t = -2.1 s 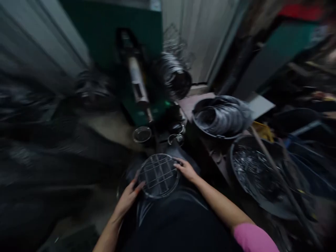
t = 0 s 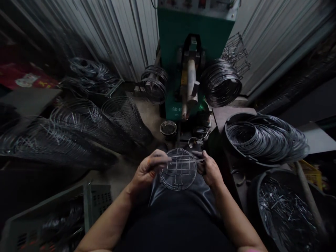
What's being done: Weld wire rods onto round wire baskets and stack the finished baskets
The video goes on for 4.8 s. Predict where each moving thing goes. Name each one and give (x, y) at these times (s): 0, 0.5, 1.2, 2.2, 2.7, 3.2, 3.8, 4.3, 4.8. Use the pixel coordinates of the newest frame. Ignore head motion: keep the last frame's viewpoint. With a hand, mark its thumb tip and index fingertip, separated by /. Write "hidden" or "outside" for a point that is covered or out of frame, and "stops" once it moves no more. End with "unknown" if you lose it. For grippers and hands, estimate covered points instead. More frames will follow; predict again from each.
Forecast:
round wire basket: (178, 170) (177, 169) (178, 169) (178, 170) (178, 169) (175, 172) (179, 164) (177, 162) (184, 140)
wire ring: (181, 159) (178, 163) (178, 167) (178, 168) (178, 167) (176, 170) hidden hidden hidden
left hand: (164, 164)/(168, 160) (163, 156)/(162, 149) (167, 161)/(167, 156) (172, 182)/(164, 155) (184, 145)/(180, 147) (179, 157)/(179, 151) (187, 153)/(184, 147) (183, 152)/(182, 146) (182, 150)/(186, 133)
right hand: (203, 151)/(193, 153) (195, 157)/(191, 151) (194, 161)/(191, 156) (194, 172)/(195, 157) (202, 159)/(202, 157) unknown

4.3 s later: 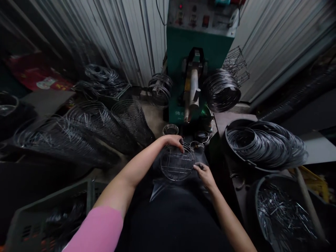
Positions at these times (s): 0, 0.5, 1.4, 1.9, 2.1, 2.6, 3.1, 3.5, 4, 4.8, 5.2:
round wire basket: (177, 162) (185, 141) (187, 144) (188, 145) (188, 144) (185, 137) (184, 134) (183, 134) (186, 128) stops
left hand: (184, 153)/(182, 148) (183, 150)/(187, 135) (185, 151)/(187, 137) (185, 149)/(186, 135) (185, 148)/(185, 134) (184, 142)/(184, 128) (185, 134)/(184, 122) (185, 131)/(184, 120) (185, 129)/(184, 117) (186, 125)/(184, 115) (179, 131)/(172, 116)
right hand: (193, 165)/(193, 167) (194, 154)/(198, 149) (192, 149)/(189, 146) (191, 151)/(188, 148) (191, 149)/(188, 147) (189, 141)/(186, 141) (187, 133)/(186, 133) (189, 131)/(186, 130) (194, 129)/(192, 127) (203, 140)/(203, 140) (205, 155)/(204, 154)

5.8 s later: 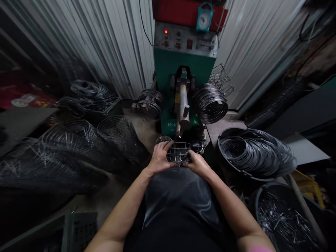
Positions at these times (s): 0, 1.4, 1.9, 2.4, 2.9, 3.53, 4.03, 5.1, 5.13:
round wire basket: (177, 153) (176, 151) (176, 148) (177, 144) (177, 141) (175, 140) (172, 150) (178, 151) (178, 151)
left hand: (173, 162)/(173, 142) (173, 157)/(176, 144) (176, 150)/(177, 138) (175, 146)/(176, 134) (176, 140)/(174, 129) (169, 145)/(161, 135) (168, 156)/(160, 138) (175, 156)/(176, 145) (175, 156)/(176, 144)
right hand: (186, 164)/(185, 159) (180, 155)/(176, 155) (180, 148)/(177, 148) (185, 147)/(187, 142) (193, 158)/(193, 157) (195, 176)/(193, 176) (187, 170)/(186, 163) (181, 156)/(177, 155) (181, 156)/(177, 155)

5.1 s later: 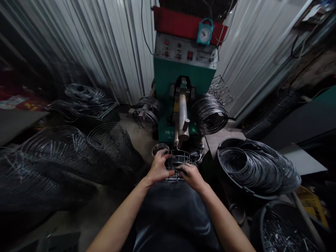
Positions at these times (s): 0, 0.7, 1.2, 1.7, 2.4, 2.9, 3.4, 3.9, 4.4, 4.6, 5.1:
round wire basket: (176, 165) (174, 158) (174, 153) (174, 158) (174, 166) (175, 174) (177, 177) (176, 174) (174, 166) (174, 165) (174, 162)
left hand: (172, 170)/(174, 158) (175, 157)/(174, 147) (174, 151)/(172, 141) unknown
right hand: (179, 171)/(175, 170) (180, 158)/(179, 154) (193, 173)/(191, 172) (204, 178)/(203, 176) (192, 183)/(189, 180) (184, 178)/(181, 177) (184, 181)/(178, 180) (179, 183)/(176, 182) (178, 172)/(174, 171) (177, 171)/(173, 170) (178, 163)/(175, 163)

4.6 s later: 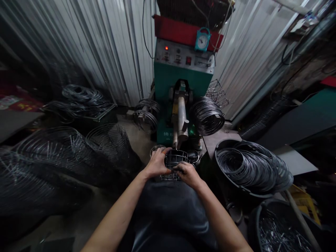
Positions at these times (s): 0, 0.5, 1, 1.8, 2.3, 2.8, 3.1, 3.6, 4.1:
round wire basket: (173, 165) (173, 162) (173, 163) (172, 154) (173, 151) (173, 153) (174, 153) (173, 153) (169, 162)
left hand: (171, 169)/(172, 149) (173, 163)/(172, 144) (167, 158)/(168, 144) (168, 150)/(168, 139) (168, 146)/(169, 137) (169, 155)/(167, 135) (170, 155)/(169, 136) (167, 156)/(163, 136) (164, 167)/(157, 148)
right hand: (176, 170)/(172, 170) (177, 163)/(174, 163) (178, 161)/(173, 161) (179, 154)/(175, 154) (184, 150)/(181, 150) unknown

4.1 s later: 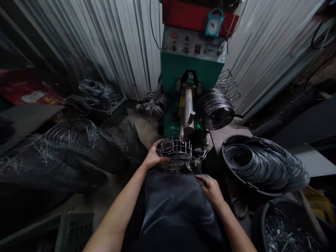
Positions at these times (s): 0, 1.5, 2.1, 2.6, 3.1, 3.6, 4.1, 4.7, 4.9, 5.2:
round wire basket: (174, 154) (177, 155) (179, 149) (179, 146) (176, 146) (176, 162) (181, 159) (180, 160) (180, 157) (179, 154)
left hand: (170, 159)/(163, 140) (175, 159)/(177, 146) (178, 152)/(177, 140) (178, 146)/(176, 135) (171, 151)/(163, 140) (175, 172)/(176, 150) (178, 168)/(179, 146) (178, 163)/(179, 143) (178, 159)/(179, 140) (179, 153)/(178, 136)
right hand: (197, 181)/(193, 179) (183, 157)/(179, 157) (186, 155)/(188, 150) (193, 172)/(193, 170) (195, 187)/(194, 187) (184, 167)/(183, 162) (184, 166)/(179, 162) (182, 164)/(178, 162) (183, 159)/(178, 158) (183, 154)/(179, 153)

